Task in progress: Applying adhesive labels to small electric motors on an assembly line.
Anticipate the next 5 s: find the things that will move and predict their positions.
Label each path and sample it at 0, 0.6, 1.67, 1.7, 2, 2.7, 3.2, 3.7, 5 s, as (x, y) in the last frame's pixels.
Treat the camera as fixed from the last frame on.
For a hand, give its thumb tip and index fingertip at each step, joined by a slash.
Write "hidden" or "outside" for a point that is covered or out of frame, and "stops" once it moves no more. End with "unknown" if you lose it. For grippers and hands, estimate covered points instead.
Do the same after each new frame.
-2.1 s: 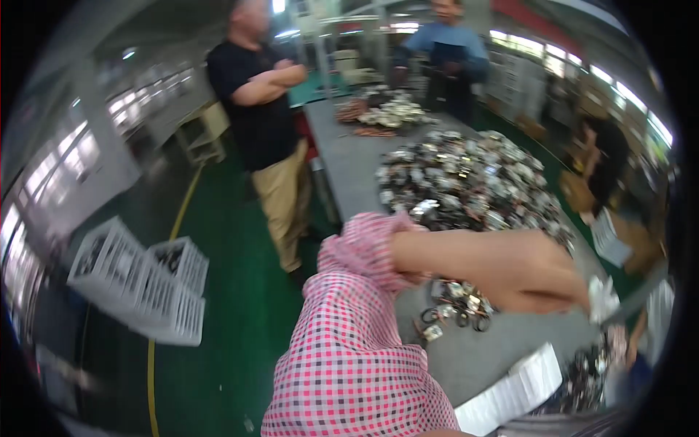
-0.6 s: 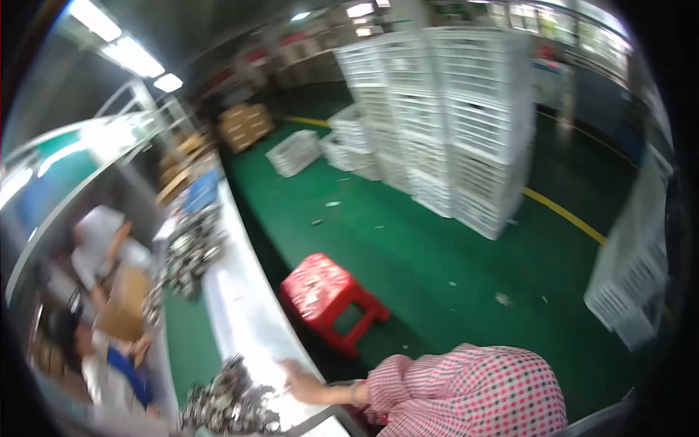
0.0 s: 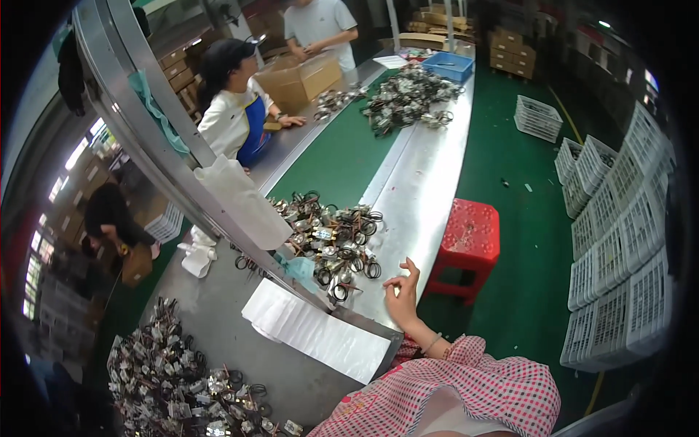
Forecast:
small grey motor with coiled black lead: (222, 382) (220, 381) (358, 279) (359, 280) (348, 288) (343, 291) (346, 299) (340, 300) (339, 303)
small white and red adhesive label: hidden hidden (372, 249) (377, 250) (365, 252) (362, 293) (361, 299) (352, 314) (341, 314)
small white and red adhesive label: hidden (400, 261) (412, 241) (415, 243) (409, 242) (395, 243) (393, 245) (386, 251) (373, 256)
left hand: outside/(147, 430) (238, 403)/(232, 399) (356, 311)/(338, 288) (361, 313)/(341, 284) (343, 306)/(322, 272) (323, 305)/(319, 274) (332, 311)/(324, 279) (334, 318)/(319, 288) unknown
right hand: (392, 286)/(407, 260) (390, 291)/(406, 264) (362, 298)/(410, 243) (364, 299)/(415, 246) (371, 312)/(418, 249) (376, 298)/(400, 245) (375, 301)/(399, 249) (364, 315)/(393, 255) (349, 315)/(384, 258)

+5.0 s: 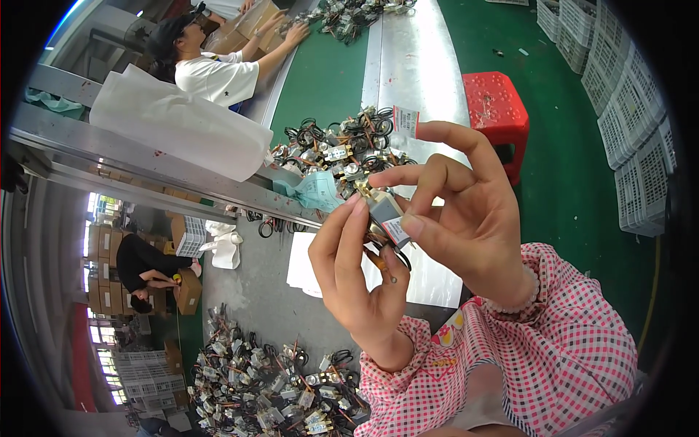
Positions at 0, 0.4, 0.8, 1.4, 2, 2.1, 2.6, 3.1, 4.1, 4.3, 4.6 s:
small grey motor with coiled black lead: (388, 219) (384, 216) (386, 214) (387, 215) (392, 231) (400, 234) hidden hidden hidden hidden hidden
small grey motor with coiled black lead and copper probe: hidden hidden hidden hidden hidden hidden hidden hidden (197, 354) (188, 370) (202, 358)
small white and red adhesive label: (405, 121) (401, 122) (401, 122) (397, 128) (383, 118) (374, 130) (456, 112) (442, 114) (437, 148) (444, 152) (453, 163)
right hand: (411, 224)/(421, 122) (408, 221)/(416, 125) (411, 220)/(416, 126) (408, 223)/(416, 130) (397, 234)/(413, 126) (401, 249)/(393, 142) (477, 121)/(463, 112) (460, 121)/(448, 114) (449, 149)/(446, 149) (456, 150)/(448, 149) (461, 159)/(457, 159)

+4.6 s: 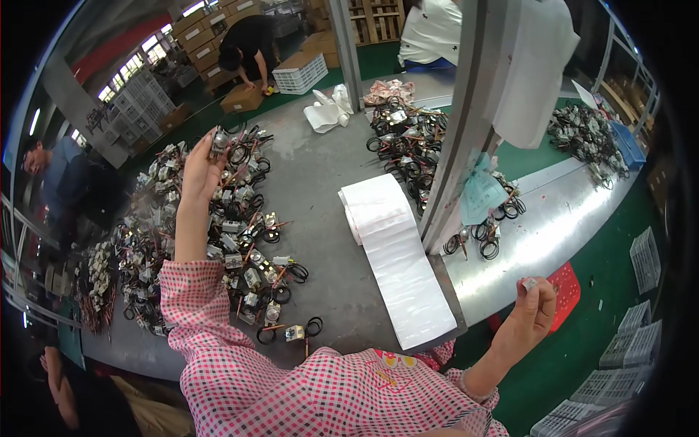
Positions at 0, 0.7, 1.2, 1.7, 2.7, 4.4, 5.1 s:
small grey motor with coiled black lead and copper probe: (220, 142) (296, 171) (315, 197) (355, 232) (395, 249) (366, 255) (347, 299)
small grey motor with coiled black lead and copper probe: hidden (297, 229) (389, 285) (380, 307) (407, 328) (459, 306) (430, 302)
small white and red adhesive label: (529, 284) (479, 258) (435, 236) hidden hidden (432, 236) (480, 234)
left hand: (209, 135)/(218, 129) (283, 177)/(290, 155) (315, 214)/(305, 177) (370, 253)/(343, 202) (411, 248)/(383, 233) (378, 224)/(360, 205) (379, 305)/(372, 250)
right hand: (534, 289)/(532, 286) (475, 295)/(491, 272) (369, 305)/(418, 250) (373, 320)/(405, 242) (399, 345)/(432, 257) (455, 333)/(442, 247) (430, 316)/(453, 261)

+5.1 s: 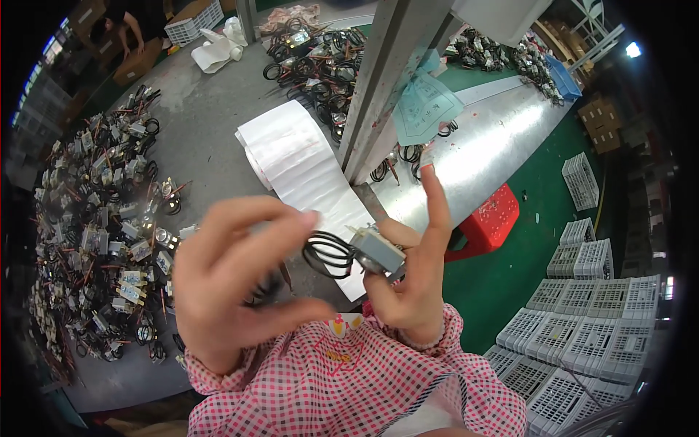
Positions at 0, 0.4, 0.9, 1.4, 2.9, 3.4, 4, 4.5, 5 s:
small grey motor with coiled black lead and copper probe: (262, 290) (305, 254) hidden hidden hidden hidden hidden hidden (338, 238)
small grey motor with coiled black lead and copper probe: (375, 251) (339, 230) (349, 245) (340, 249) (331, 243) (332, 238) (333, 231) (344, 236) (450, 211)
small white and red adhesive label: (426, 157) (367, 147) (382, 221) (367, 268) (358, 263) (357, 259) (355, 251) (352, 253) hidden
left hand: (311, 287)/(281, 206) (341, 254)/(343, 204) (334, 277)/(357, 237) (344, 300)/(355, 256) (340, 303)/(352, 260) (341, 294)/(350, 255) (341, 285)/(350, 245) (337, 280)/(344, 246) (359, 249)/(355, 227)
right hand: (377, 266)/(395, 195) (391, 251)/(401, 162) (403, 217)/(393, 218) (387, 266)/(385, 252) (377, 264)/(378, 251) (376, 262)/(380, 251) (371, 263)/(375, 246) (377, 235)/(383, 203) (448, 228)/(444, 191)

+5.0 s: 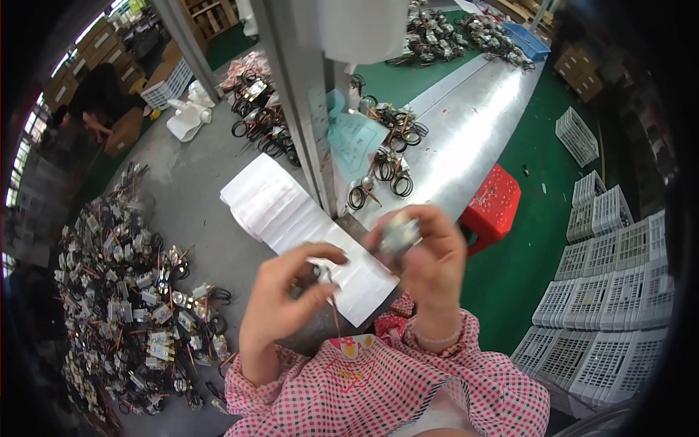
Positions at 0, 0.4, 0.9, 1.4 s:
small grey motor with coiled black lead and copper probe: (398, 238) (391, 156) (392, 165) hidden
long white strip of label backing paper: (306, 235) (306, 235) (300, 234) (263, 236)
left hand: (336, 285)/(332, 264) (323, 301)/(316, 274) (321, 279)/(318, 276) (271, 285)/(272, 269)
right hand: (409, 250)/(401, 213) (395, 168)/(399, 149) (392, 228)/(390, 199) (344, 260)/(344, 242)

